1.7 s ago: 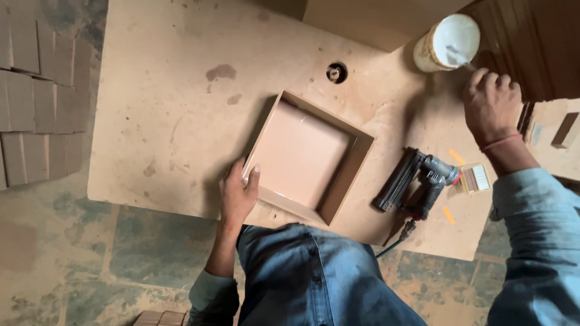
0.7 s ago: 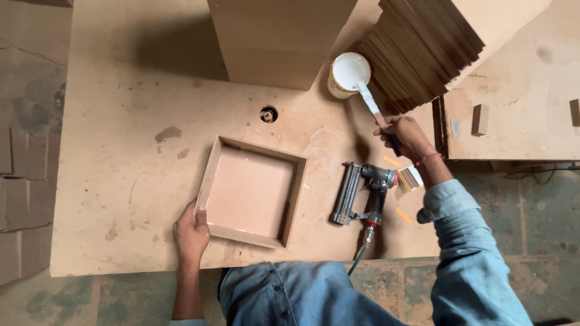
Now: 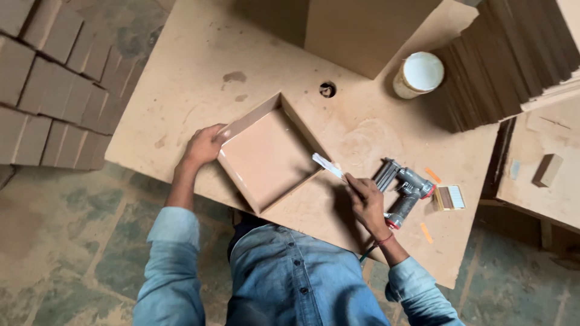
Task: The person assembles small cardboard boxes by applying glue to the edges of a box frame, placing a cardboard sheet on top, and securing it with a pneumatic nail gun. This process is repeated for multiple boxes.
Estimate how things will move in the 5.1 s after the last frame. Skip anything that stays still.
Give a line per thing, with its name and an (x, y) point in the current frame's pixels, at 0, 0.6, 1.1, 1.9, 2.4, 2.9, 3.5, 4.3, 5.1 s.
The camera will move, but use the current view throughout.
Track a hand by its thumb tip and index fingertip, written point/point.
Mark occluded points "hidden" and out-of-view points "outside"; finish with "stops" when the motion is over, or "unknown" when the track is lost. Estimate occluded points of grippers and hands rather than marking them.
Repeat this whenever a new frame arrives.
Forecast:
square cardboard box with base: (274, 152) (273, 153) (259, 155) (233, 157) (251, 150) (243, 153) (252, 158) (262, 177) (263, 178)
glue spreader with wooden handle: (344, 178) (308, 213) (341, 169) (312, 150) (334, 220) (317, 179) (300, 243) (251, 250) (363, 199)
left hand: (233, 128)/(234, 120) (233, 125)/(232, 118) (225, 158)/(219, 146) (195, 122)/(199, 103) (226, 178)/(231, 173) (239, 159)/(249, 152) (222, 135)/(223, 123) (204, 159)/(201, 143) (221, 210)/(241, 198)
right hand: (344, 182)/(343, 166) (317, 227)/(307, 201) (341, 176)/(334, 158) (312, 158)/(296, 134) (327, 229)/(332, 212) (308, 182)/(314, 160) (292, 252)/(298, 236) (243, 261)/(252, 243) (350, 219)/(363, 193)

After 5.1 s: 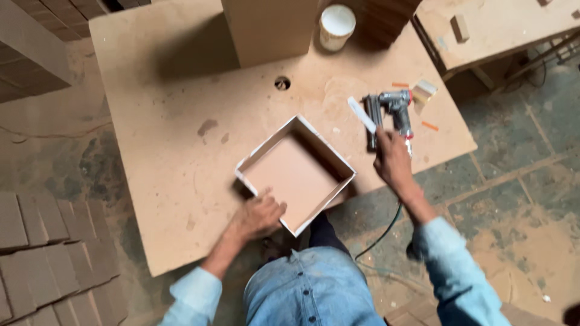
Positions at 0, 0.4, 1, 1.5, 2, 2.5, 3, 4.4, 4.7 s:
square cardboard box with base: (295, 174) (287, 150) (286, 154) (290, 151) (292, 158) (286, 156) stops
glue spreader with wooden handle: (374, 129) (363, 16) (367, 34) stops
square cardboard sheet: hidden outside outside outside (293, 149) (286, 150) stops
pneumatic nail gun: (391, 116) (391, 116) (391, 116) (391, 116) (391, 116) (391, 116) (391, 116) (388, 119) (397, 148)
left hand: (285, 225)/(293, 201) (325, 189)/(315, 179) (333, 178)/(320, 175) (315, 191)/(304, 178) (294, 200)/(255, 172) (289, 190)/(256, 164) (284, 197)/(257, 178) (274, 202)/(258, 184) (278, 203)/(261, 187)
right hand: (380, 147)/(375, 121) (356, 26)/(356, 19) outside (458, 34)/(482, 23) (330, 141)/(329, 129) (317, 137)/(317, 119) (330, 143)/(335, 128) (388, 126)/(392, 124) (394, 152)/(390, 149)

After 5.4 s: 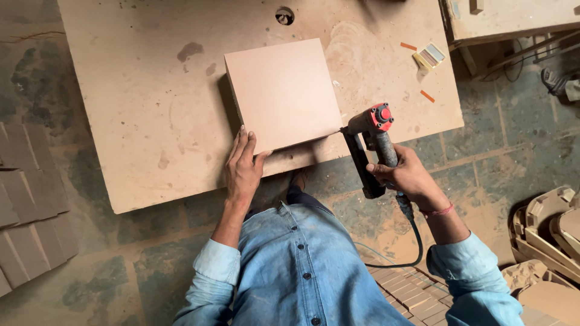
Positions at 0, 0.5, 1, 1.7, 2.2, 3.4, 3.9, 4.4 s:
pneumatic nail gun: (372, 147) (371, 146) (350, 152) (307, 161) (298, 165) (355, 159) (349, 162) (319, 161)
left hand: (268, 150)/(252, 130) (268, 152)/(253, 132) (267, 151)/(253, 131) (252, 151)/(254, 129) (256, 153)/(255, 131) (252, 146)/(245, 128) stops
right hand: (367, 167)/(369, 153) (368, 168)/(373, 162) (350, 176)/(353, 165) (314, 186)/(313, 167) (306, 191)/(310, 179) (351, 183)/(352, 165) (345, 186)/(347, 171) (320, 185)/(324, 172)

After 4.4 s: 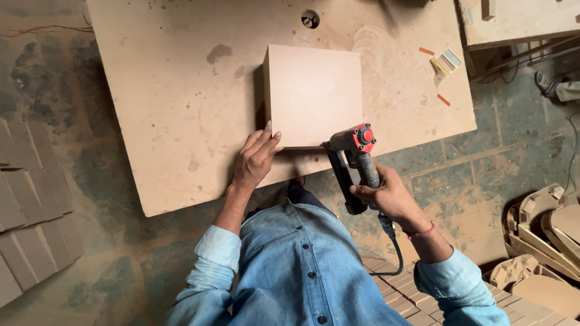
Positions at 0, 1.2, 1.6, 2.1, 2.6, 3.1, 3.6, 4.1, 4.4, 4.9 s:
square cardboard box with base: (313, 102) (312, 103) (303, 93) (300, 95) (301, 96) (301, 95) (301, 94) (302, 96) (303, 86) (318, 96)
square cardboard sheet: (315, 97) (315, 98) (305, 88) (302, 90) (302, 90) (304, 90) (304, 89) (304, 90) (305, 79) (321, 91)
pneumatic nail gun: (353, 165) (343, 171) (389, 142) (378, 152) (349, 153) (345, 154) (311, 156) (335, 165) (356, 144) (398, 153)
left hand: (278, 147)/(279, 132) (290, 73)/(298, 53) (280, 139)/(277, 121) (275, 142)/(270, 129) (271, 143)/(270, 129) (267, 143)/(271, 129) (264, 143)/(270, 128) (275, 85)/(272, 55) (266, 79)/(272, 47) (286, 144)/(287, 134)
right hand: (353, 188)/(355, 175) (339, 194)/(345, 189) (382, 160)/(383, 143) (373, 175)/(373, 159) (350, 179)/(346, 155) (345, 179)/(342, 159) (313, 182)/(312, 161) (331, 187)/(337, 180) (353, 158)/(353, 146) (394, 174)/(395, 161)

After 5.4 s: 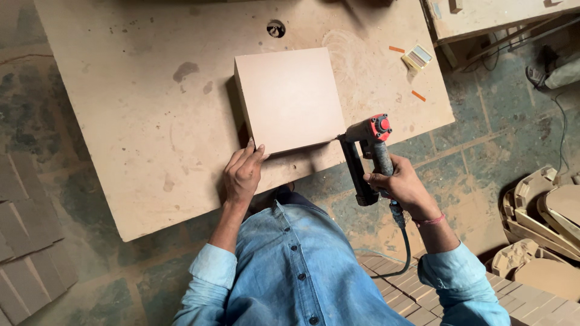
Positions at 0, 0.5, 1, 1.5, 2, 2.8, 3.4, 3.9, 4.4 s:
square cardboard box with base: (288, 105) (290, 104) (293, 104) (295, 102) (290, 104) (206, 105) outside outside outside
square cardboard sheet: (291, 101) (293, 99) (296, 98) (299, 95) (296, 98) (199, 110) outside outside outside
pneumatic nail gun: (367, 156) (336, 161) (330, 163) (295, 167) (350, 152) (381, 78) (369, 75) (375, 73) (375, 73)
left hand: (263, 155)/(262, 145) (260, 155)/(260, 145) (259, 153)/(262, 143) (244, 163)/(263, 145) (252, 160)/(259, 146) (247, 156)/(243, 121) outside (201, 19)/outside (221, 97)/(180, 82)
right hand: (365, 177)/(366, 166) (339, 185)/(339, 170) (334, 186)/(334, 172) (305, 191)/(303, 172) (346, 169)/(350, 161) (381, 76)/(375, 78) (371, 74)/(377, 82) unknown

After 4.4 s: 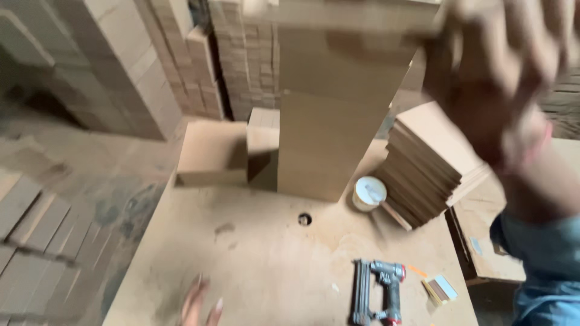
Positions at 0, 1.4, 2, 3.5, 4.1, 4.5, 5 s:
glue spreader with wooden handle: (388, 209) (386, 213) (398, 249) outside outside outside outside
open square cardboard frame: (355, 20) (281, 296) (271, 309) (262, 309) (258, 318) stops
left hand: (222, 267)/(206, 246) (245, 306)/(236, 279) (239, 293)/(239, 266) (230, 299)/(229, 275) (199, 307)/(218, 274) (215, 318)/(225, 301) outside/(222, 311)
right hand: (448, 27)/(456, 21) (392, 220)/(387, 210) (392, 249)/(386, 251) outside outside outside outside

